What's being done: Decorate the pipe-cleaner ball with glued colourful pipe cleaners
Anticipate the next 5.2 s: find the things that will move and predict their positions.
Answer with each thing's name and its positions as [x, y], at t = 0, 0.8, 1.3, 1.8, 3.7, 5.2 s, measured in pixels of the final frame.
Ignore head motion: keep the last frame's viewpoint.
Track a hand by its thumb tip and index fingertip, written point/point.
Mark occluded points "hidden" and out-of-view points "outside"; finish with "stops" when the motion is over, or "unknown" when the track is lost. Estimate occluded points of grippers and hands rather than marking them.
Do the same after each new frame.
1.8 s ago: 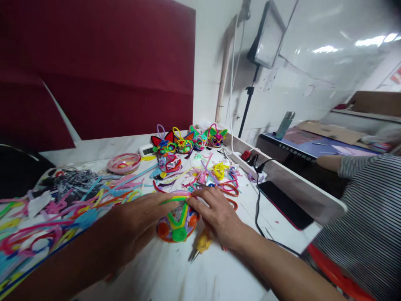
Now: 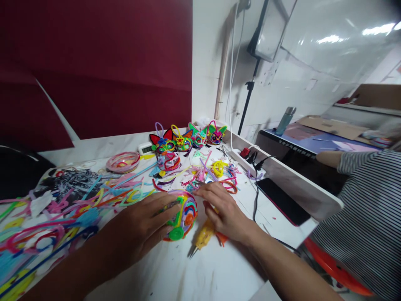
yellow hot glue gun: [206, 233] [206, 233] [210, 223] [216, 210] [233, 167] [216, 190]
left hand: [166, 223]/[184, 210] [158, 225]/[180, 212] [159, 226]/[181, 209] [161, 224]/[182, 211] [157, 234]/[179, 221] unknown
right hand: [207, 205]/[190, 197] [216, 230]/[211, 217] [226, 234]/[229, 231] [230, 219]/[231, 221] [239, 185]/[239, 183] [222, 211]/[222, 211]

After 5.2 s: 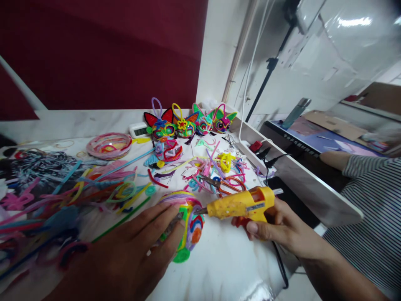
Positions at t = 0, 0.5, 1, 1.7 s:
yellow hot glue gun: [246, 205] [235, 235] [224, 246] [213, 237]
multicoloured pipe-cleaner ball with green triangle: hidden [186, 222] [182, 225] [174, 229]
right hand: [246, 226]/[240, 222] [245, 261]/[236, 252] [236, 273]/[225, 256] [226, 245]/[234, 245]

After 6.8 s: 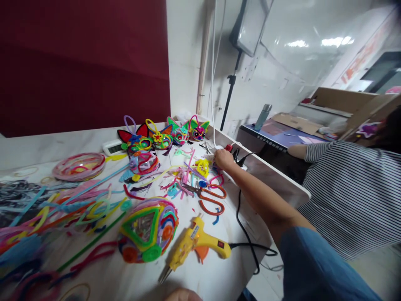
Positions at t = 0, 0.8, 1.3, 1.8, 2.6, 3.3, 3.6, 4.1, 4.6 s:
yellow hot glue gun: [193, 241] [193, 241] [193, 241] [193, 241] [194, 239] [219, 242] [225, 255] [235, 260] [223, 253]

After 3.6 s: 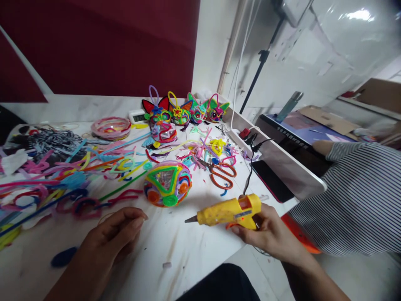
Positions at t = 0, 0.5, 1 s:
yellow hot glue gun: [231, 212] [239, 217] [228, 212]
right hand: [230, 228]/[231, 222] [231, 227]/[232, 220] [222, 226]/[220, 211]

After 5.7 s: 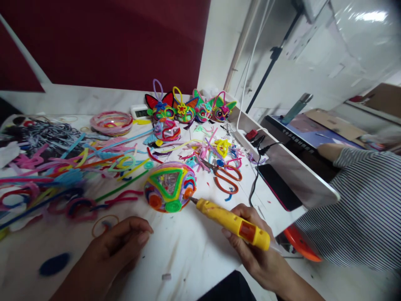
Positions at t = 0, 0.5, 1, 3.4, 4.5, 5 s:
yellow hot glue gun: [232, 222] [208, 257] [173, 263] [173, 270] stops
left hand: [148, 232]/[144, 235] [144, 231]/[137, 230] [146, 241]/[142, 241] [162, 256]/[171, 255] [143, 222]/[141, 195] [146, 226]/[147, 197]
right hand: [227, 232]/[228, 223] [217, 274]/[206, 245] [193, 275]/[173, 251] [190, 194]/[192, 198] [184, 195]/[189, 197] [180, 204]/[189, 186]

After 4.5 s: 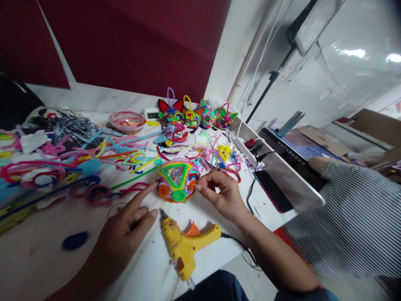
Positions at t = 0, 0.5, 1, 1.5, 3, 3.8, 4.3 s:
yellow hot glue gun: [185, 246] [185, 246] [185, 246] [185, 246] [189, 242] [191, 239] [190, 237]
right hand: [195, 185]/[198, 188] [193, 190]/[198, 179] [194, 191]/[199, 180] [208, 207]/[211, 208] [196, 257]/[191, 238] [201, 249]/[192, 237] [203, 246]/[194, 242]

